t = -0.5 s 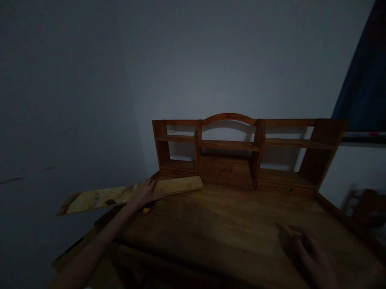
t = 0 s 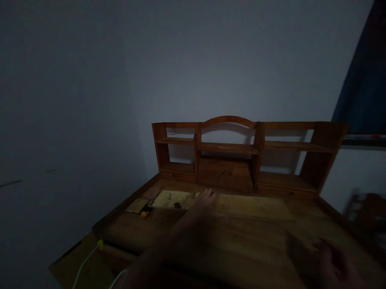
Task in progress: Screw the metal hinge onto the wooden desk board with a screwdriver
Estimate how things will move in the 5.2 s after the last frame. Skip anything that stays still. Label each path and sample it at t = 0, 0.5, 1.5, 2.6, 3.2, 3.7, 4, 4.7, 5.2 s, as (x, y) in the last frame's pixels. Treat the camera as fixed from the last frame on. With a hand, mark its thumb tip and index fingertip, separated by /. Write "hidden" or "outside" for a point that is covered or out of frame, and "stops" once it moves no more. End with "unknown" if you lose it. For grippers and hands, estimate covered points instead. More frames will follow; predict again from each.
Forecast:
long wooden plank: (218, 204) (230, 210) (225, 205) stops
left hand: (225, 217)/(220, 195) (240, 225)/(233, 202) (233, 221)/(230, 200) (232, 217)/(231, 200) (233, 217)/(231, 200) (231, 216)/(231, 201) stops
right hand: (321, 251)/(317, 242) (326, 251)/(320, 243) (235, 217)/(233, 198) (236, 216)/(236, 198) stops

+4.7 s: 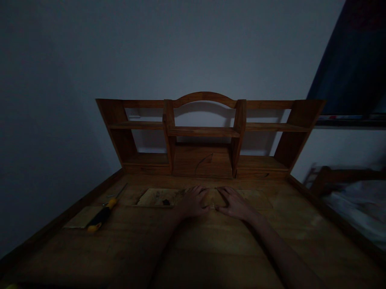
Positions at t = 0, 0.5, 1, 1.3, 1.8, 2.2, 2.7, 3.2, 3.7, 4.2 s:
left hand: (210, 209)/(211, 191) (208, 209)/(211, 191) (208, 207)/(211, 191) (208, 208)/(212, 191) (208, 208)/(211, 192) (208, 207)/(211, 191) (208, 207)/(211, 191) (213, 202)/(210, 190) (214, 201)/(211, 188) (199, 185)/(201, 186)
right hand: (217, 208)/(217, 189) (218, 208)/(217, 189) (218, 207)/(217, 189) (219, 207)/(218, 188) (219, 207)/(218, 189) (220, 208)/(218, 188) (221, 210)/(217, 187) (220, 209)/(217, 187) (220, 208)/(215, 187) (216, 206)/(212, 206)

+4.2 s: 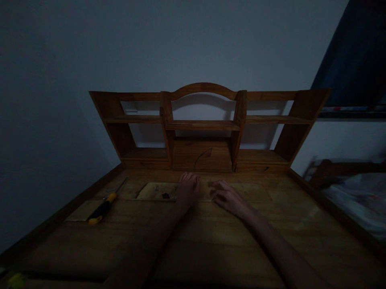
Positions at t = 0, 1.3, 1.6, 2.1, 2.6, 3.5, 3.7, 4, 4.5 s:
left hand: (198, 178)/(200, 180) (198, 179)/(200, 181) (198, 179)/(200, 181) (213, 201)/(211, 202) (214, 204)/(209, 202) (200, 181)/(202, 184) (193, 175)/(196, 181) (196, 177)/(198, 183) (198, 178)/(198, 184)
right hand: (214, 199)/(211, 199) (214, 197)/(213, 200) (216, 194)/(215, 197) (225, 184)/(221, 184) (225, 185)/(222, 186) (218, 193)/(212, 191) (214, 202)/(207, 200) (214, 202)/(206, 201) (211, 205)/(204, 203)

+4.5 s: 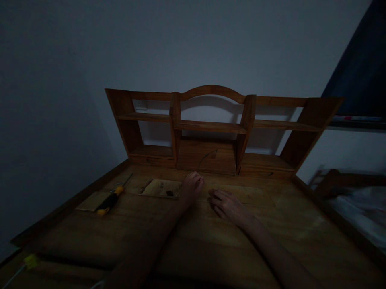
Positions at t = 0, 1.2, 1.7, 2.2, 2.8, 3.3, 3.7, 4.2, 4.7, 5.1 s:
small square wooden board: (94, 201) (94, 201) (94, 201) (122, 192) (155, 181) (213, 205) (212, 215) stops
left hand: (203, 178)/(203, 184) (210, 197)/(213, 184) (199, 187)/(201, 178) unknown
right hand: (214, 205)/(208, 204) (224, 192)/(219, 188) (218, 196)/(215, 187) (225, 188)/(224, 183) (225, 189)/(221, 185) (217, 207)/(223, 212) (217, 220)/(221, 223) (215, 216)/(226, 219) (218, 217)/(225, 219) (220, 223)/(225, 220)

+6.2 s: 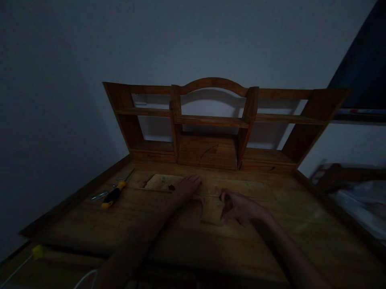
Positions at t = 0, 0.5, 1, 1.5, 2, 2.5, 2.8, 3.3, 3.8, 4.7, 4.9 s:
left hand: (205, 204)/(203, 185) (206, 200)/(204, 184) (206, 202)/(200, 192) (207, 201)/(200, 193) (207, 202)/(200, 194) (206, 207)/(199, 195) (206, 206)/(199, 194) (206, 207)/(200, 191) stops
right hand: (223, 224)/(223, 202) (222, 221)/(222, 202) (222, 223)/(222, 204) (222, 229)/(218, 203) (219, 228)/(215, 199) (220, 221)/(215, 193) stops

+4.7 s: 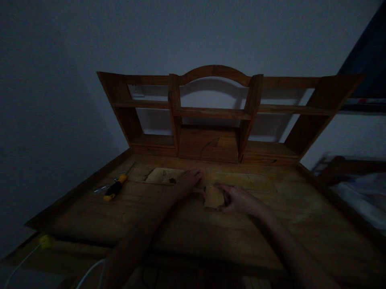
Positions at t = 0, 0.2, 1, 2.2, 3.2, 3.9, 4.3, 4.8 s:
left hand: (207, 198)/(201, 183) (207, 197)/(201, 183) (208, 197)/(202, 183) (207, 199)/(201, 183) (204, 186)/(203, 182) (202, 184)/(206, 178) (204, 186)/(205, 185) (205, 187)/(205, 188)

